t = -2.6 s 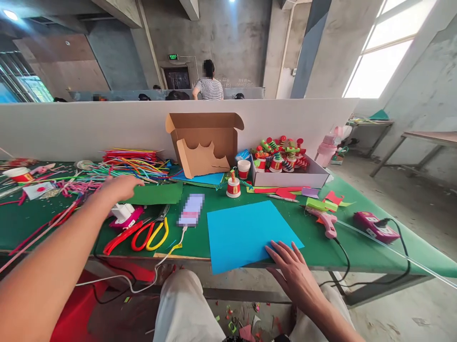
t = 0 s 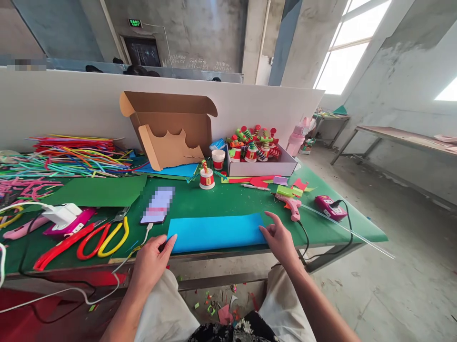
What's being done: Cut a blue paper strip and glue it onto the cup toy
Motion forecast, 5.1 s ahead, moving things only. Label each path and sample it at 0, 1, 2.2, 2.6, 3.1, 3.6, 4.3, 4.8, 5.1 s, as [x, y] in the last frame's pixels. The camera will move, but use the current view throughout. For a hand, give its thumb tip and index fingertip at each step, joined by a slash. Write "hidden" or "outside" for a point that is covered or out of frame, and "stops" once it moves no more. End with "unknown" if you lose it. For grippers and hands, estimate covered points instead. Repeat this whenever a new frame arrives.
blue paper sheet: [216, 233] [217, 212] [224, 218] [224, 218] [225, 218] [225, 219] [227, 217] [224, 219] [221, 218]
left hand: [177, 234]/[162, 253] [162, 224]/[166, 222] [191, 247]/[203, 241] [199, 250]/[206, 249] [186, 250]/[198, 245] [176, 249]/[190, 241] [190, 242]/[197, 243] [188, 249]/[194, 249] [187, 239]/[187, 248]
right hand: [261, 224]/[263, 214] [271, 209]/[270, 206] [252, 241]/[243, 235] [231, 249]/[226, 242] [235, 244]/[230, 239] [236, 244]/[231, 239] [227, 246]/[227, 236] [230, 242]/[225, 241] [245, 230]/[245, 233]

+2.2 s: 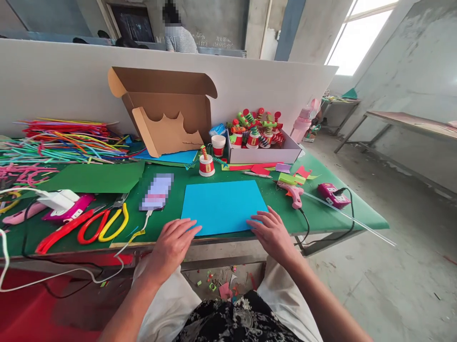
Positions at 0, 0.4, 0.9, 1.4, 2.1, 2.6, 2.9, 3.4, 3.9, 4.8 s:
left hand: [191, 234]/[203, 228] [199, 237]/[206, 236] [186, 236]/[199, 232] [176, 236]/[190, 228] [190, 230]/[197, 230] [188, 236]/[194, 236] [187, 227]/[188, 235] [188, 226]/[184, 234] stops
right hand: [253, 229]/[243, 223] [231, 236]/[226, 229] [235, 231]/[231, 226] [236, 232]/[231, 227] [227, 233]/[227, 224] [230, 230]/[226, 228] [245, 218]/[245, 221] [255, 213]/[256, 213] [262, 211]/[259, 207] [262, 213]/[261, 209]

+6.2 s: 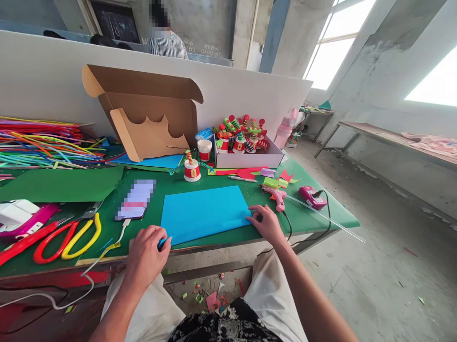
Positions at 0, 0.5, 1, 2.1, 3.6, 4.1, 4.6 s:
left hand: [167, 234]/[165, 244] [167, 234]/[165, 244] [199, 236]/[209, 227] [216, 226]/[213, 231] [215, 226]/[212, 232] [215, 227]/[211, 231] [216, 226]/[237, 224]
right hand: [248, 216]/[247, 211] [247, 216]/[247, 211] [247, 216]/[246, 212] [249, 217]/[254, 224] stops

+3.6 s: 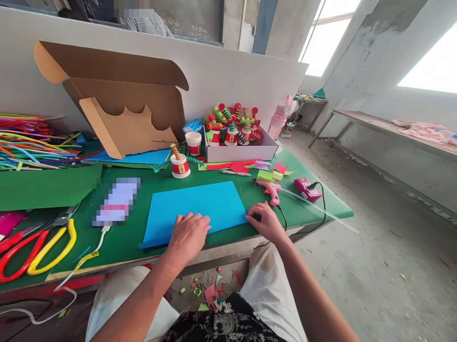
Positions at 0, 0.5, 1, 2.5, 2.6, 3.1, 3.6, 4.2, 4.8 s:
blue paper sheet: [195, 211] [196, 211] [195, 210] [197, 209] [197, 208] [197, 209] [197, 210] [180, 236] [193, 223]
left hand: [206, 225]/[204, 231] [206, 226]/[203, 230] [207, 225]/[230, 222] [147, 238]/[153, 241] [146, 239]/[152, 243] [152, 239]/[152, 239] [150, 237]/[151, 242] [110, 285]/[120, 287] [139, 237]/[143, 242]
right hand: [245, 216]/[248, 220] [245, 216]/[250, 220] [245, 217]/[249, 220] [220, 247]/[215, 222] [220, 246]/[216, 222] [220, 246]/[215, 223] [220, 247]/[215, 222] [235, 236]/[230, 218] [237, 221]/[246, 224]

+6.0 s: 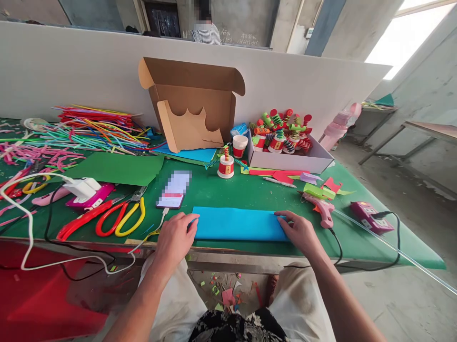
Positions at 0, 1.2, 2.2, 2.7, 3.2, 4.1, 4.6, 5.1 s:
blue paper sheet: [238, 224] [238, 230] [252, 217] [249, 226] [248, 224] stops
left hand: [195, 219]/[200, 217] [190, 237]/[183, 213] [193, 230]/[203, 230] [193, 243]/[204, 244] [196, 237]/[194, 245] [251, 266]/[263, 252] [251, 267]/[262, 252] [207, 235]/[208, 235]
right hand: [278, 217]/[272, 215] [295, 228]/[293, 208] [318, 232]/[311, 229] [300, 253]/[299, 254] [294, 245]/[301, 255] [302, 244]/[300, 246] [252, 270]/[254, 239] [250, 268]/[249, 239]

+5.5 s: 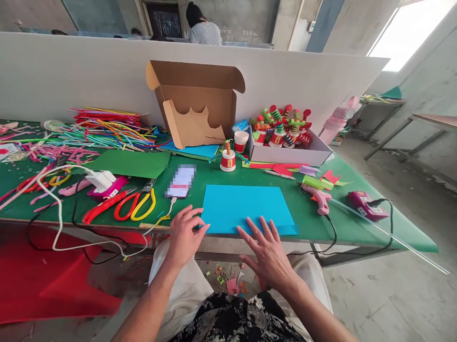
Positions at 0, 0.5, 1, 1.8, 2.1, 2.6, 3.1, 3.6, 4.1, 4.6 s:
blue paper sheet: [246, 209] [246, 207] [245, 208] [244, 209] [245, 208] [242, 201] stops
left hand: [207, 221]/[204, 229] [226, 235]/[229, 221] [200, 193]/[205, 188] [218, 193]/[214, 185] [220, 186]/[217, 182] [209, 177]/[208, 182] [197, 210]/[197, 214] [194, 214]/[195, 220] [195, 211]/[197, 210] [242, 239]/[231, 214]
right hand: [240, 253]/[235, 227] [240, 253]/[235, 227] [242, 251]/[234, 227] [238, 257]/[234, 229] [240, 255]/[234, 228] [234, 244]/[232, 217] [235, 243]/[233, 216] unknown

